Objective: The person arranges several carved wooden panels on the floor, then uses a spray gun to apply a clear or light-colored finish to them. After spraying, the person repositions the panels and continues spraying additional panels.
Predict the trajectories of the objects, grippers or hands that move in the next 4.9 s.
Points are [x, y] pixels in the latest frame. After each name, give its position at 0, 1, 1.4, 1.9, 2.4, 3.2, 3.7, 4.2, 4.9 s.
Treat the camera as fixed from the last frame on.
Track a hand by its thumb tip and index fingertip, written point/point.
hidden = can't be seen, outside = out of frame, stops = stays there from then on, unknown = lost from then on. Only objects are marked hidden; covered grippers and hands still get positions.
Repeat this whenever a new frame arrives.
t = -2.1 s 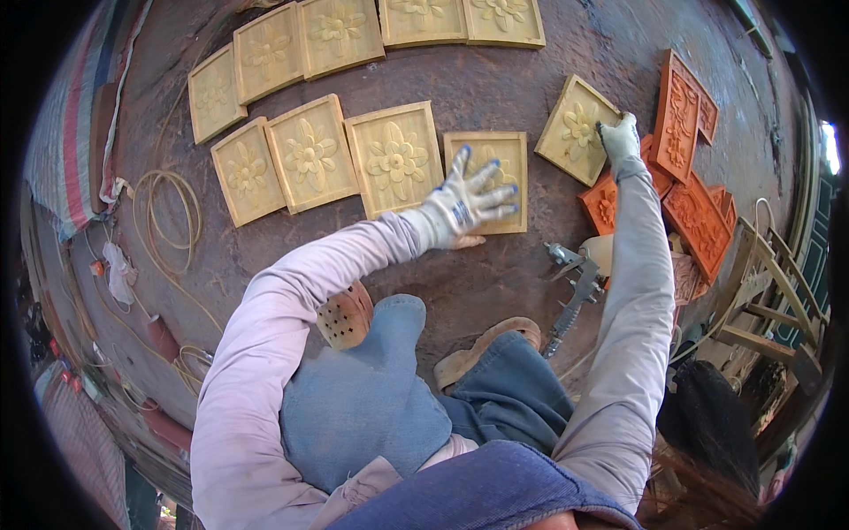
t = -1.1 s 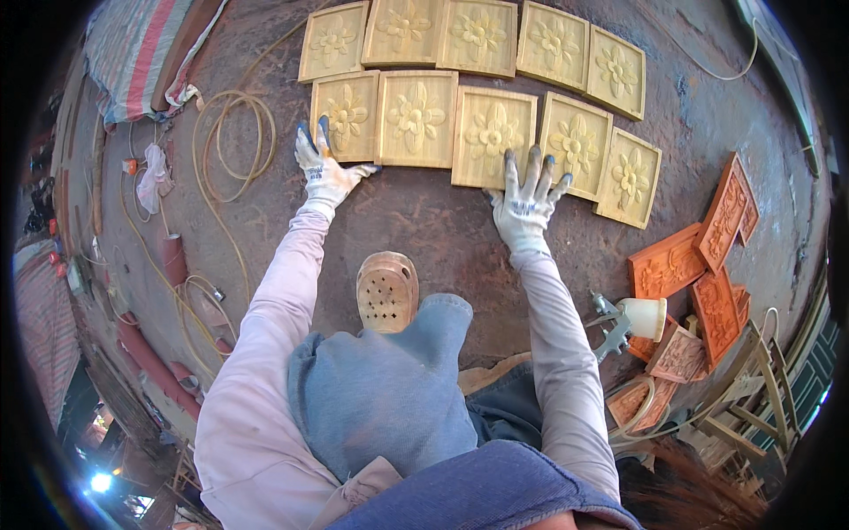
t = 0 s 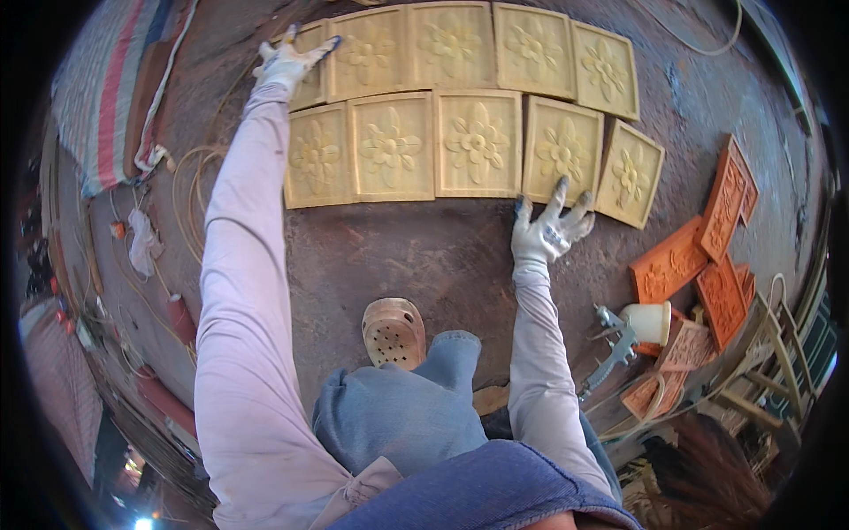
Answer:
pale flower-carved wooden panel: [629, 174] [613, 157] stops
pale flower-carved wooden panel: [302, 66] [298, 69] [298, 69] [298, 69] [298, 69] [298, 69] [298, 69] [310, 85] [302, 74]
pale flower-carved wooden panel: [605, 69] [605, 69] [605, 69] [605, 69] [587, 61] [605, 66] stops
metal spray gun with white cup: [624, 334] [624, 334] [624, 334] [611, 312] [582, 284] [686, 361] [519, 95] [606, 149] [446, 18]
translucent air hose: [655, 401] [655, 401] [655, 401] [651, 403] [613, 392] [746, 471] [599, 431] [551, 390] [440, 286]
left hand: [294, 8]/[280, 24] [552, 203]/[564, 189] [556, 174]/[566, 139] [521, 10]/outside [533, 59]/[523, 20] [401, 503]/[384, 466] [289, 475]/[275, 444] [293, 83]/[274, 88] [299, 112]/[266, 109]
right hand: [524, 199]/[565, 178] [620, 181]/[646, 172] [602, 366]/[638, 341] [600, 320]/[598, 303] [560, 306]/[581, 287] [628, 421]/[659, 377] [484, 139]/[487, 113] [567, 175]/[576, 157] [398, 48]/[414, 31]

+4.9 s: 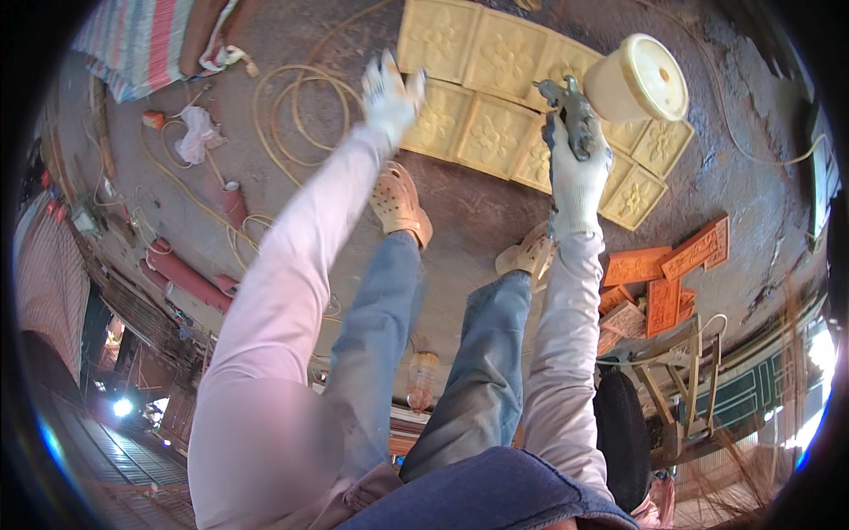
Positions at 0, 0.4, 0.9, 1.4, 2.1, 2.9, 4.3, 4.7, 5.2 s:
metal spray gun with white cup: [590, 103] [523, 31] [713, 152] [663, 113] [602, 81] [616, 122] [527, 88] [663, 173] [682, 202]
translucent air hose: [531, 281] [514, 242] [600, 295] [599, 300] [560, 301] [572, 319] [513, 280] [564, 329] [569, 344]
left hand: [427, 74]/[385, 50] [401, 369]/[399, 344] [411, 373]/[405, 346] [416, 368]/[411, 343] [411, 364]/[406, 341] [419, 316]/[411, 289] [399, 328]/[380, 297] [405, 358]/[398, 339] [401, 355]/[396, 337]
right hand: [553, 121]/[566, 102] [488, 46]/[502, 33] [692, 147]/[697, 146] [639, 120]/[647, 109] [574, 91]/[584, 78] [594, 138]/[598, 126] [496, 107]/[510, 96] [638, 176]/[647, 168] [656, 203]/[669, 200]

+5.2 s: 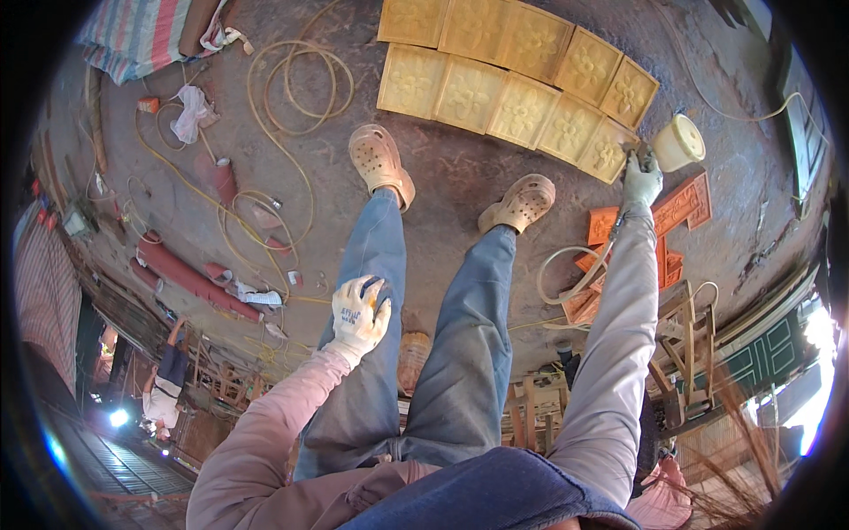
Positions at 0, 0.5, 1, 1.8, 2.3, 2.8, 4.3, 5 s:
metal spray gun with white cup: [655, 152] [504, 70] [587, 125] [540, 124] [482, 118] [628, 195] [465, 105] [629, 203]
translucent air hose: [557, 294] [593, 270] [538, 273] [593, 274] [589, 264] [539, 303] [588, 280] [528, 280]
left hand: [387, 303]/[382, 284] [382, 299]/[377, 278] [383, 299]/[378, 280] [370, 302]/[365, 283] [354, 292]/[348, 273] [369, 295]/[365, 275] [376, 296]/[371, 279] [375, 298]/[371, 279]
right hand: [628, 150]/[641, 149] [473, 84]/[482, 77] [561, 130]/[571, 121] [517, 133]/[526, 122] [461, 131]/[472, 119] [605, 195]/[614, 190] [454, 128]/[465, 110] [608, 193]/[616, 190]

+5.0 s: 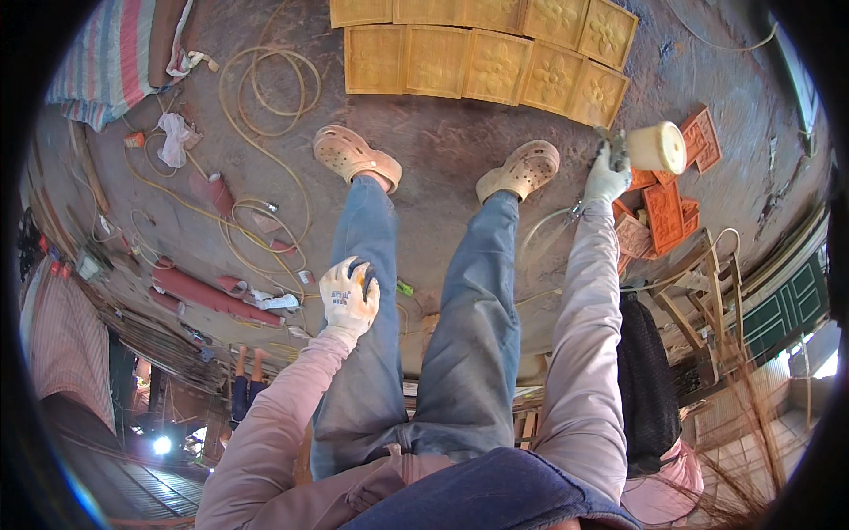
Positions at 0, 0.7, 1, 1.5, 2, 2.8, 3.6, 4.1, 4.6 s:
metal spray gun with white cup: [629, 148] [630, 34] [670, 59] [642, 40] [584, 100] [520, 44] outside outside outside
translucent air hose: [533, 245] [578, 200] [571, 204] [570, 196] [529, 227] [516, 200] [498, 135] [536, 150] hidden
left hand: [373, 284]/[366, 265] [381, 283]/[373, 266] [380, 282]/[373, 265] [381, 284]/[373, 266] [510, 95]/[494, 89] [455, 59]/[446, 65] [394, 295]/[380, 273] stops
right hand: [604, 140]/[613, 137] [611, 35]/[611, 34] [637, 50]/[648, 51] [619, 42]/[622, 42] [555, 118]/[566, 94] [495, 65]/[498, 46] outside outside [359, 2]/outside

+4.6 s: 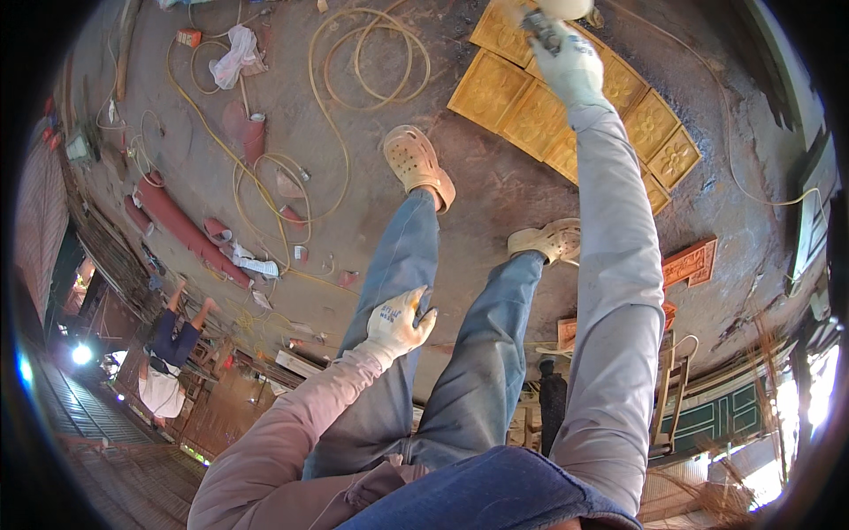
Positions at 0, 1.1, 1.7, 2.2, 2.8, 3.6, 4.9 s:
metal spray gun with white cup: [547, 21] [526, 159] [642, 266] [640, 212] [637, 130] [687, 250] [507, 298]
translucent air hose: hidden [597, 290] [547, 309] [568, 301] [573, 293] [580, 284] [509, 330]
left hand: [433, 314]/[425, 289] [427, 309]/[417, 286] [421, 307]/[415, 284] [419, 307]/[414, 283] [422, 306]/[414, 282] [456, 331]/[454, 305] [537, 244]/[562, 243]
right hand: [527, 44]/[537, 26] [510, 178]/[526, 160] [623, 255]/[632, 253] [621, 216]/[630, 206] [620, 134]/[624, 123] [679, 230]/[678, 231] [496, 295]/[502, 295]

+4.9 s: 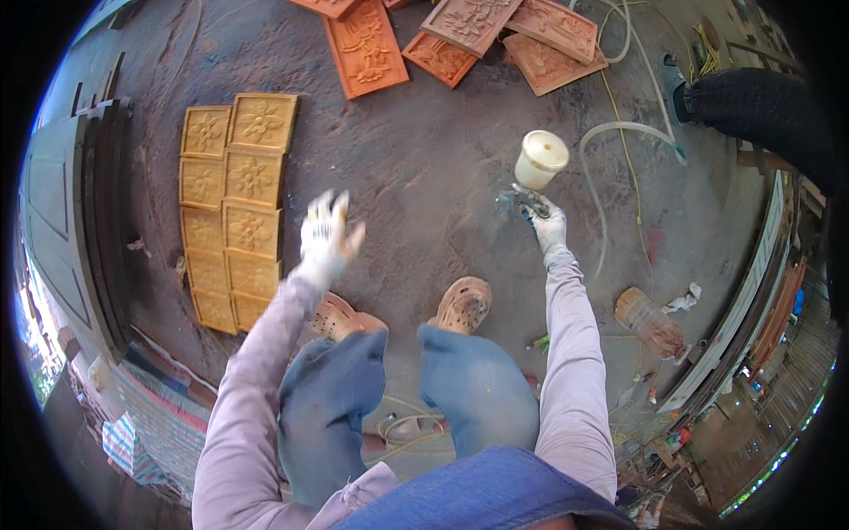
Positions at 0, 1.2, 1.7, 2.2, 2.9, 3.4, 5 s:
pale flower-carved wooden panel: [261, 122] [266, 139] [252, 160] [256, 182] [256, 264] [246, 301] [246, 301]
pale flower-carved wooden panel: [252, 178] [256, 180] hidden hidden hidden hidden [270, 286]
pale flower-carved wooden panel: [202, 182] [202, 182] [202, 182] [202, 182] [202, 182] [202, 177] [212, 235]
metal spray gun with white cup: [532, 188] [516, 169] [505, 175] [523, 168] [554, 172] [565, 172] hidden
translucent air hose: [590, 172] [616, 214] [617, 221] [617, 234] [619, 153] [621, 163] hidden
left hand: [361, 230]/[345, 196] [277, 117]/[262, 96] [264, 131]/[254, 121] [253, 155]/[254, 134] [272, 222]/[261, 220] [224, 179]/[180, 159] [261, 435]/[264, 430]
right hand: [526, 209]/[529, 196] [507, 210]/[526, 194] [501, 208]/[511, 193] [517, 198]/[525, 192] [555, 200]/[567, 186] [562, 199]/[580, 183] [219, 170]/[221, 160]

